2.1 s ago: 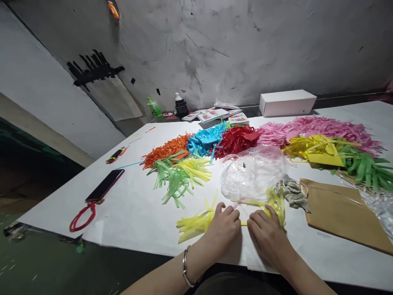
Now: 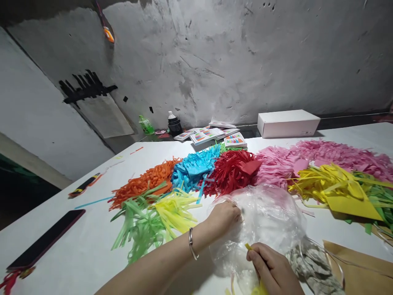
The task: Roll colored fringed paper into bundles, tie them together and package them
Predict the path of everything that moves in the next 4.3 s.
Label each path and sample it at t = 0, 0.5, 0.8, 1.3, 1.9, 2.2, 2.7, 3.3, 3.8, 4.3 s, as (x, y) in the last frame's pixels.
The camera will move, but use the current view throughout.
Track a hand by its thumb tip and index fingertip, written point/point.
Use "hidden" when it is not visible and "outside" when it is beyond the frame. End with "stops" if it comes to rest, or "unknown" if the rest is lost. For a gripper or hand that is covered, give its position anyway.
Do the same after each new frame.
yellow fringed paper tassel: (255, 280) (256, 292) (256, 292) (253, 293) outside outside outside outside outside outside
clear plastic bag: (261, 225) (260, 226) (260, 226) (264, 227) (249, 231) (247, 230) (246, 223) stops
left hand: (235, 218)/(238, 222) (237, 219)/(239, 223) (236, 216)/(238, 218) (253, 224)/(266, 219) (231, 216)/(238, 222) (234, 228)/(240, 232) (249, 260)/(243, 255) (251, 271)/(247, 271) (253, 272)/(248, 264) (248, 266)/(239, 270)
right hand: (250, 251)/(251, 267) (251, 254)/(250, 271) (250, 256)/(249, 271) (249, 258)/(249, 274) (248, 261)/(246, 275) (249, 260)/(249, 276) (252, 265)/(249, 280) (251, 274)/outside (252, 273)/(252, 294) (247, 276)/(250, 292)

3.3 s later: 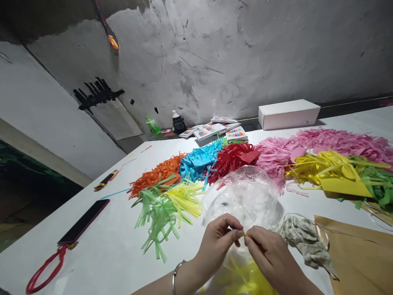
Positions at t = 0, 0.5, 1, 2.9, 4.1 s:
yellow fringed paper tassel: (244, 272) (243, 272) (247, 269) hidden (181, 232)
thick stack of pink fringed paper: (278, 158) (278, 158) (278, 158) (276, 146) (351, 277)
left hand: (245, 233)/(242, 234) (247, 233)/(243, 229) (242, 228)/(236, 234) (288, 131)/(284, 127) (343, 232)/(331, 245)
right hand: (246, 236)/(248, 253) (246, 235)/(246, 250) (243, 238)/(246, 251) (295, 215)/(298, 225) (346, 226)/(343, 237)

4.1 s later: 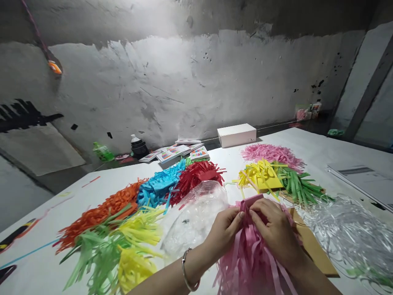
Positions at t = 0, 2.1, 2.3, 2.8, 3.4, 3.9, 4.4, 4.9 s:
thick stack of pink fringed paper: (255, 242) (222, 210) (206, 167) (234, 160) (229, 173) stops
pink fringed paper tassel: hidden (298, 198) (294, 200) (280, 206) (261, 228) outside outside (225, 260)
pink fringed paper sheet: hidden (298, 198) (294, 200) (280, 206) (261, 228) outside outside (226, 259)
left hand: (248, 213)/(248, 225) (204, 178)/(204, 181) (193, 137)/(193, 139) (236, 169)/(236, 164) (254, 220)/(262, 214) outside/(217, 280) outside outside
right hand: (252, 209)/(251, 217) (315, 192)/(311, 197) (313, 195)/(311, 200) (296, 203)/(294, 198) (276, 226)/(263, 218) (239, 287)/(217, 277) (234, 282)/(211, 278) (261, 261)/(242, 247)

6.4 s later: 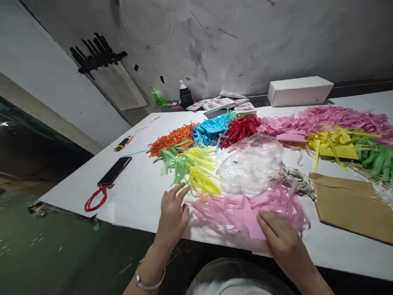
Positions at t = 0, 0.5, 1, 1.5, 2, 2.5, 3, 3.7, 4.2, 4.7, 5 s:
pink fringed paper sheet: (252, 218) (251, 218) (249, 217) (252, 220) (253, 229) stops
left hand: (185, 207)/(196, 190) (244, 237)/(247, 236) (243, 238)/(247, 236) (243, 238)/(247, 234) (247, 238)/(249, 230) (242, 202)/(241, 207) (243, 198)/(241, 202) (248, 227)/(252, 226) (238, 212)/(237, 218) (244, 217)/(245, 212) (244, 219)/(244, 224)
right hand: (271, 227)/(257, 218) (269, 243)/(260, 230) (262, 235)/(251, 226) (303, 216)/(303, 204) (273, 227)/(261, 222) (262, 204)/(264, 212) (262, 215)/(253, 210) (268, 224)/(257, 222) (261, 204)/(262, 213) (258, 215)/(252, 216) (263, 220)/(256, 225)

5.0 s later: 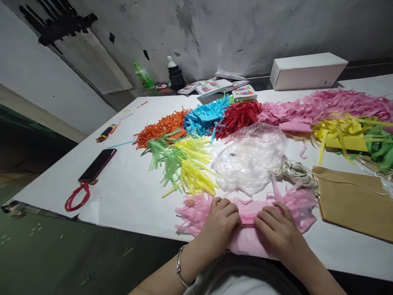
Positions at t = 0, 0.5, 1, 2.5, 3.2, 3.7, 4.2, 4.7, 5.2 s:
pink fringed paper tassel: (247, 216) (246, 216) (246, 217) (247, 214) (262, 222) (280, 232) (283, 257) (276, 249) (288, 242)
left hand: (241, 219)/(240, 225) (233, 212)/(232, 215) (239, 217)/(242, 218) (244, 216)/(241, 220) (253, 239)/(258, 218) (274, 234)/(278, 237) (298, 257)/(277, 245) (274, 239)/(269, 248) (253, 192)/(259, 197)
right hand: (262, 223)/(254, 227) (262, 211)/(262, 217) (253, 218)/(250, 224) (258, 217)/(253, 222) unknown

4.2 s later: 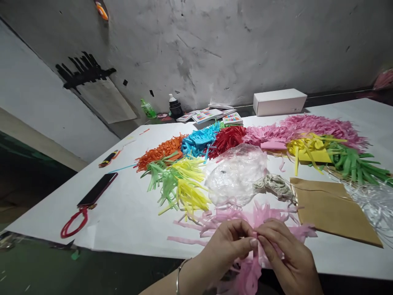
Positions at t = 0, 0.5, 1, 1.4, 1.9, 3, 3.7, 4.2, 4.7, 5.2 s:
pink fringed paper tassel: (254, 248) (253, 247) (266, 245) (264, 240) (247, 241) (244, 241) (243, 248) (228, 233) (179, 173) (183, 173)
left hand: (262, 244)/(253, 242) (251, 238)/(248, 248) (241, 205)/(247, 209) (246, 199)/(246, 204) (240, 213)/(238, 219) (242, 220)/(238, 230) (243, 233)/(242, 238) (212, 211)/(212, 220) (183, 197)/(174, 183) (226, 247)/(226, 220)
right hand: (263, 241)/(254, 235) (260, 248)/(250, 241) (268, 238)/(261, 240) (266, 234)/(260, 236) (253, 237)/(247, 233) (246, 238)/(246, 252) (242, 241)/(238, 234) (237, 241)/(235, 233) (239, 251)/(231, 237) (264, 255)/(248, 244)

